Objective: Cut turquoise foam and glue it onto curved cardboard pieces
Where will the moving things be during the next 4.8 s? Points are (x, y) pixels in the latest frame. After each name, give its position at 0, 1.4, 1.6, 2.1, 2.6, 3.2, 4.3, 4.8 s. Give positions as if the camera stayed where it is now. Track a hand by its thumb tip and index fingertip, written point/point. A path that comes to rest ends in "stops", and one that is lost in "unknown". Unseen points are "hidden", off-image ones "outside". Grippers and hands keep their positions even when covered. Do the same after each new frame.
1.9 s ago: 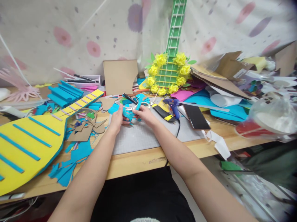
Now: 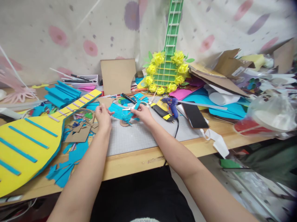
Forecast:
left hand: (104, 103)/(107, 109) (128, 111)/(120, 105) (127, 113)/(119, 105) (119, 108)/(116, 100) (126, 108)/(123, 109) (118, 104)/(118, 107) (109, 103)/(112, 106) (96, 105)/(104, 104)
right hand: (128, 109)/(133, 109) (129, 110)/(136, 105) (134, 106)/(135, 105) (129, 112)/(132, 111) (132, 110)/(134, 110) (130, 112)/(132, 112) (132, 108)/(132, 111) (140, 110)/(136, 106)

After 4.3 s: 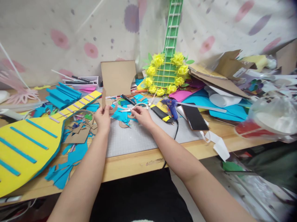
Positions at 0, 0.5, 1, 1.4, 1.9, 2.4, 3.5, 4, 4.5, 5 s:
creased turquoise foam sheet: (121, 115) (121, 115) (121, 115) (121, 115) (121, 115) (118, 109) (122, 105) (115, 114) (116, 114) (114, 109)
curved cardboard piece: (105, 105) (104, 111) (103, 112) (103, 111) (113, 111) (121, 106) (118, 110) (102, 111) stops
white-handled scissors: (135, 108) (133, 109) (136, 107) (137, 105) (140, 106) (143, 107) stops
left hand: (108, 105)/(111, 108) (95, 107)/(103, 106) (95, 109)/(99, 111) (102, 109)/(103, 108) (111, 104)/(114, 107) (125, 110)/(121, 112) (119, 105)/(119, 110) (96, 105)/(100, 108) (96, 108)/(98, 107) (97, 107)/(98, 108)
right hand: (131, 110)/(131, 112) (140, 112)/(136, 107) (140, 110)/(138, 104) (134, 107)/(135, 104) (132, 108)/(134, 103) (128, 111)/(130, 108) (132, 109)/(132, 106) (130, 112)/(129, 109) (128, 108)/(127, 105) (125, 107)/(123, 104)

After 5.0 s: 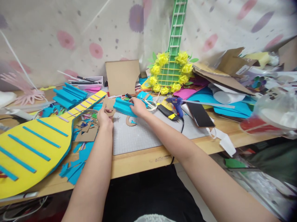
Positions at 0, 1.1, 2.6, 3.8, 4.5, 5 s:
creased turquoise foam sheet: (124, 107) (130, 106) (131, 101) (137, 114) (147, 104) (141, 111)
curved cardboard piece: (108, 112) hidden hidden hidden (122, 106) (124, 109)
left hand: (104, 106)/(105, 106) (133, 107)/(130, 106) (132, 106)/(130, 107) (130, 108)/(130, 106) (124, 107)/(125, 105) (120, 105)/(123, 102)
right hand: (132, 105)/(129, 102) (136, 111)/(138, 104) (140, 103)/(143, 103) (145, 95)/(139, 100) (144, 104)/(146, 99) (156, 113)/(160, 114)

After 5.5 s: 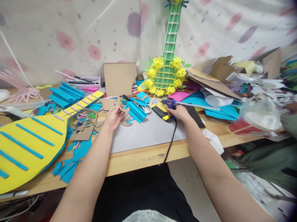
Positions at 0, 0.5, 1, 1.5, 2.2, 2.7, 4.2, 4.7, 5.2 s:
curved cardboard piece: (122, 107) (121, 108) (120, 107) (114, 107) (118, 107) (117, 107) (102, 107) (115, 106) (119, 106)
white-handled scissors: (145, 108) (145, 108) (145, 108) (145, 108) (145, 108) (145, 108) (141, 107) (143, 96) (144, 113)
blue hot glue gun: (171, 104) (160, 97) (144, 99) (153, 95) (163, 93) (171, 102) (168, 106) stops
left hand: (118, 106)/(121, 104) (118, 105)/(121, 104) (118, 105)/(121, 101) (111, 103)/(114, 102) (116, 105)/(118, 102) (114, 104)/(118, 103) (107, 109)/(104, 106) (118, 107)/(117, 107) (120, 109)/(119, 104)
right hand: (167, 109)/(170, 110) (158, 101)/(159, 106) (140, 104)/(147, 110) (149, 100)/(151, 105) (157, 96)/(159, 100) (166, 105)/(169, 106) (141, 108)/(145, 105) (144, 103)/(147, 99) (142, 119)/(147, 114)

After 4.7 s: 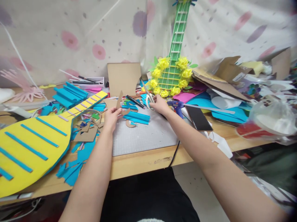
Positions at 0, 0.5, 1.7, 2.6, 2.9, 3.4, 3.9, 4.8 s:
white-handled scissors: (148, 97) (150, 114) (143, 101) (136, 95) (139, 114) (138, 114) (136, 114) (136, 115)
left hand: (123, 108)/(122, 107) (125, 109)/(124, 104) (129, 113)/(125, 106) (129, 106)/(127, 106) (125, 105)/(125, 105) stops
right hand: (149, 104)/(152, 100) (148, 120)/(152, 115) (133, 108)/(140, 105) (129, 99)/(134, 100) (133, 115)/(138, 120) (133, 114)/(139, 122) (131, 115)/(138, 121) (129, 116)/(137, 121)

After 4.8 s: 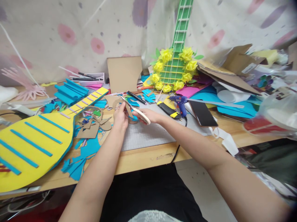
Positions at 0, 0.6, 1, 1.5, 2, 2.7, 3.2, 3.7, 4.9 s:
creased turquoise foam sheet: (134, 116) (134, 116) (134, 116) (144, 92) (153, 88) (155, 85) (160, 88) (150, 99) (142, 101)
curved cardboard piece: (123, 103) (116, 101) (113, 99) (115, 98) (120, 105) (132, 110) (116, 108) (119, 106) hidden
white-handled scissors: (136, 111) (148, 105) (151, 104) (154, 103) (158, 101) stops
left hand: (125, 101)/(125, 103) (125, 102)/(122, 103) (120, 102)/(118, 102) (122, 104)/(119, 103) (117, 111)/(120, 108) (132, 112)/(129, 113) (111, 98)/(110, 104) (124, 108)/(121, 109) (131, 107)/(129, 109)
right hand: (130, 113)/(138, 117) (145, 105)/(150, 105) (138, 108)/(140, 103) (143, 97)/(142, 92) (148, 103)/(141, 100) (144, 103)/(143, 95) (145, 100)/(147, 93) (143, 105)/(141, 101) (136, 104)/(133, 110)

